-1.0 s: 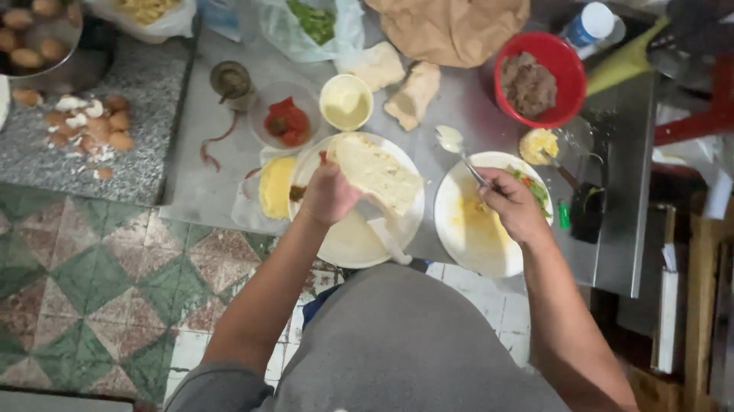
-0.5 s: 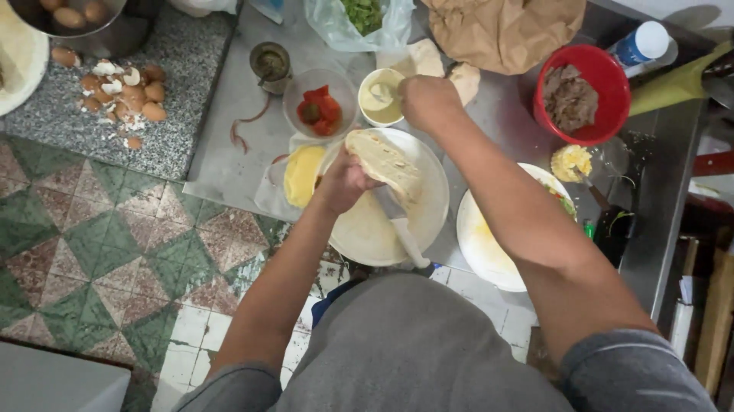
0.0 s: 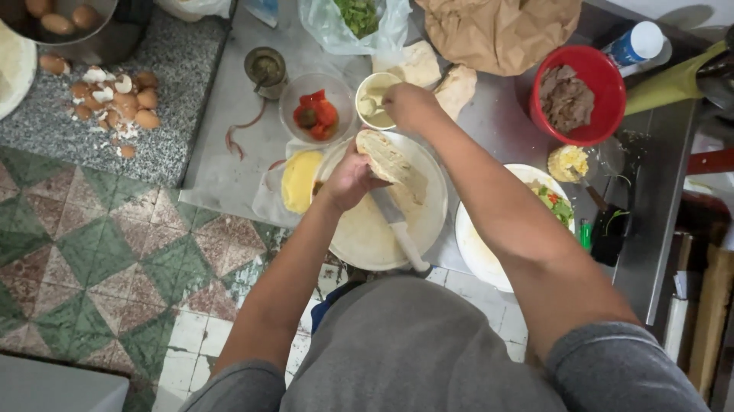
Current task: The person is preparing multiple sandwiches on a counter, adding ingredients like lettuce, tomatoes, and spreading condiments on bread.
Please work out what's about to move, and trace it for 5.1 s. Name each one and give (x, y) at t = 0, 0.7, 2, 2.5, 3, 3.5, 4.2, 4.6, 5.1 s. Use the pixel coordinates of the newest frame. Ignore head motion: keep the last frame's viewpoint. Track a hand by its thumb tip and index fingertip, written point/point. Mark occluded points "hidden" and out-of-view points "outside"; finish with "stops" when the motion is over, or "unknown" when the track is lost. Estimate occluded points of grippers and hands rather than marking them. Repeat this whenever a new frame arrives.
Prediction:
bread half with spread: (392, 164) (392, 179) (433, 182) (440, 176) (441, 167) (437, 166) (428, 164) (410, 161) (343, 206)
metal spoon: (376, 108) (434, 154) (491, 182) (484, 199) (475, 202) (497, 191) (497, 197) (488, 202) (405, 120)
left hand: (371, 156)/(370, 127) (365, 163)/(380, 140) (442, 139)/(467, 153) (446, 134)/(460, 151) (435, 130)/(455, 139) (433, 131)/(460, 141) (418, 129)/(441, 133) (392, 126)/(416, 127) (314, 183)/(342, 168)
right hand: (388, 106)/(386, 105) (463, 175)/(454, 160) (517, 213)/(509, 202) (513, 233)/(506, 221) (494, 241)/(491, 225) (507, 232)/(504, 220) (513, 230)/(510, 217) (514, 224)/(509, 212) (426, 133)/(420, 121)

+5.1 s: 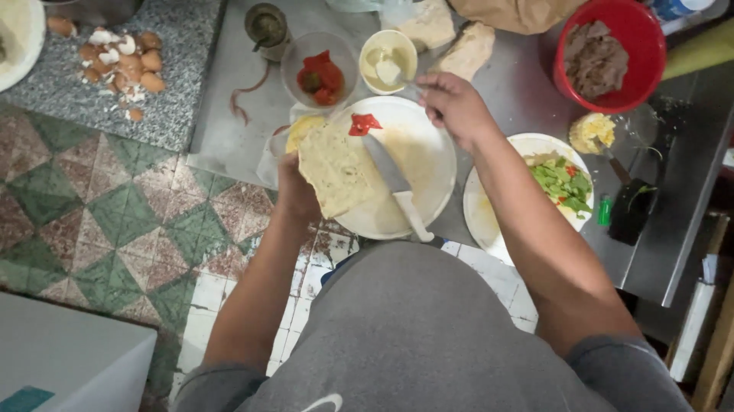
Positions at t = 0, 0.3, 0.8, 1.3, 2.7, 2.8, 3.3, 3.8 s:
bread half with spread: (334, 169) (332, 178) (418, 179) (526, 212) (560, 183) (566, 182) (563, 183) (557, 185)
left hand: (302, 144)/(335, 130) (297, 167)/(322, 140) (412, 163)/(419, 147) (506, 187)/(499, 175) (536, 176)/(518, 164) (551, 176)/(529, 160) (555, 178)/(536, 161) (536, 179)/(520, 159)
right hand: (426, 94)/(421, 82) (412, 75)/(409, 70) (464, 223)/(471, 202) (551, 242)/(561, 240) (598, 191)/(600, 190) (602, 186)/(601, 182) (587, 183)/(586, 183) (584, 183)/(583, 182)

